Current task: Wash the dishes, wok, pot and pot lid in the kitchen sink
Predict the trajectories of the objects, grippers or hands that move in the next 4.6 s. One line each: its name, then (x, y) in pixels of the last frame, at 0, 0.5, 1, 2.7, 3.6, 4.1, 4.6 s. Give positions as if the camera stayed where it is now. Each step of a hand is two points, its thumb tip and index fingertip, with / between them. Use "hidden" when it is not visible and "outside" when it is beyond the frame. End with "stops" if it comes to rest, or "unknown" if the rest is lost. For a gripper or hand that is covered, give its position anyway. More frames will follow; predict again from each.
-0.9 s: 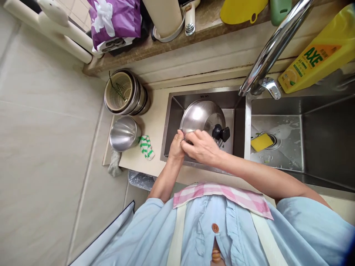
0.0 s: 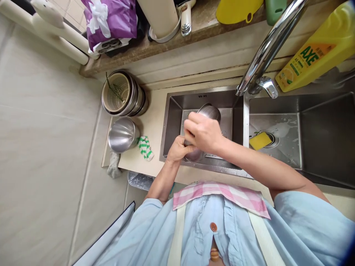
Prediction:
steel and glass pot lid with black knob: (203, 124) (200, 134) (203, 131) hidden hidden (197, 135) (202, 135)
steel wool scrubber: (213, 123) (225, 114) (235, 117) hidden (195, 130) hidden hidden
left hand: (201, 147)/(194, 147) (185, 145)/(185, 144) (187, 147)/(188, 143) unknown
right hand: (196, 110)/(194, 113) (213, 104)/(215, 109) (225, 103)/(228, 107) (187, 126)/(187, 128) (193, 132)/(192, 132) (195, 118)/(195, 122) (198, 110)/(197, 113)

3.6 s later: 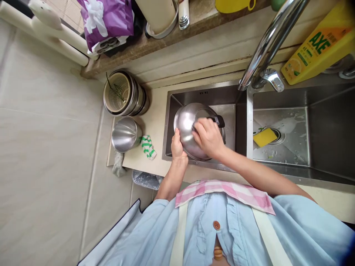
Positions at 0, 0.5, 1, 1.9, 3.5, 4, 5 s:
steel and glass pot lid with black knob: hidden (198, 133) (203, 133) (202, 132) hidden (218, 116) (210, 113)
steel wool scrubber: (195, 129) hidden hidden hidden (223, 151) stops
right hand: (194, 130)/(193, 130) (196, 115)/(196, 120) (198, 108)/(197, 111) (217, 103)/(216, 109) (244, 88)/(243, 92) (251, 114)/(251, 114) unknown

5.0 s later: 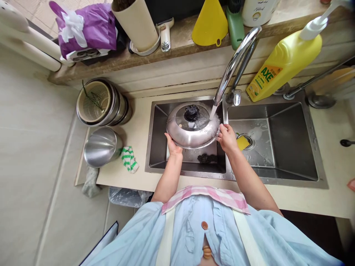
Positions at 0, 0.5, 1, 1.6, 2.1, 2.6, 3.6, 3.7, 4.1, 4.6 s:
steel and glass pot lid with black knob: (193, 124) (213, 121) (212, 128) (182, 126) (201, 128) (209, 124) (172, 134) (171, 134) (167, 134) (172, 142)
steel wool scrubber: (207, 158) (207, 158) (207, 158) (207, 158) (207, 158) (207, 158) (207, 158) (207, 158) (203, 158) (189, 116)
left hand: (165, 132)/(177, 126) (184, 125)/(193, 124) (183, 129)/(192, 129) (182, 139)/(180, 133) (192, 148)/(188, 142) (191, 133)/(185, 129) (165, 146)/(165, 137) (160, 146)/(161, 138) (150, 151)/(152, 145) (158, 157)/(159, 148)

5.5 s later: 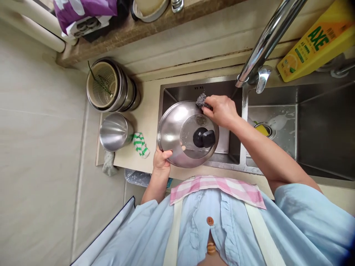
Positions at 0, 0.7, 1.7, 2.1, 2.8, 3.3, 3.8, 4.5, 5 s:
steel and glass pot lid with black knob: (188, 134) (187, 133) (193, 133) (195, 134) (197, 135) (194, 133) (190, 122) (193, 127) (188, 128)
steel wool scrubber: (203, 102) (209, 100) hidden hidden hidden hidden (222, 119) (194, 93) (184, 98)
right hand: (199, 111)/(199, 111) (202, 103)/(205, 104) (189, 102)/(186, 103) (190, 99)/(189, 101) (188, 101)/(188, 102) (200, 102)/(203, 104) (218, 104)/(219, 105) (201, 95)/(201, 91) (186, 105)/(185, 105)

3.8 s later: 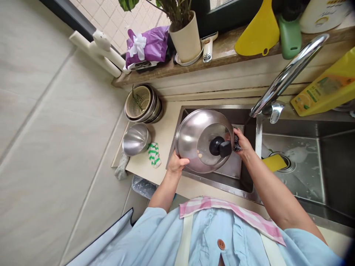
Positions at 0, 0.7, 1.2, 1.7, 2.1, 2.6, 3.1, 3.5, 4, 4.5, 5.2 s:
steel and glass pot lid with black knob: (205, 141) (208, 146) (203, 146) (210, 146) (207, 149) (201, 140) (207, 141) (203, 144) (210, 142) (202, 140) (209, 148)
steel wool scrubber: (237, 143) (221, 118) (208, 119) (219, 128) (226, 134) (234, 141) (222, 130) (207, 118) (222, 132) (233, 143) (235, 128)
left hand: (187, 160)/(190, 151) (194, 163)/(193, 156) (204, 158)/(200, 152) (210, 161)/(204, 155) (206, 153)/(203, 155) (187, 159)/(189, 148) (193, 160)/(197, 149) (204, 162)/(200, 154) (207, 165)/(201, 157) (191, 164)/(193, 151) (196, 164)/(200, 155)
right hand: (233, 129)/(233, 130) (218, 120)/(218, 116) (204, 126)/(203, 126) (200, 129)/(200, 132) (199, 133)/(197, 137) (225, 124)/(227, 126) unknown

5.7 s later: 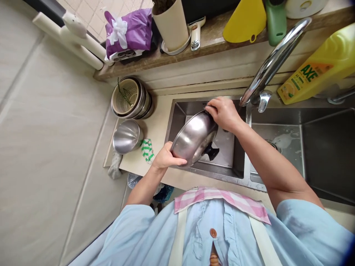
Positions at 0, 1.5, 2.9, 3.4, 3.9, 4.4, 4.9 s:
steel and glass pot lid with black knob: (195, 139) (203, 143) (199, 145) (198, 149) (204, 134) (194, 133) (198, 137)
steel wool scrubber: hidden (234, 139) hidden hidden hidden (223, 139) (227, 137)
left hand: (189, 162)/(186, 153) (186, 162)/(191, 151) (202, 160)/(196, 155) (200, 160)/(196, 154) (200, 158)/(194, 151) (182, 160)/(184, 146) (184, 159)/(190, 144)
right hand: (201, 109)/(202, 111) (224, 116)/(223, 120) (189, 124)/(190, 127) (186, 126)/(188, 129) (182, 128)/(183, 132) (222, 119)/(217, 127) (223, 118)/(222, 125)

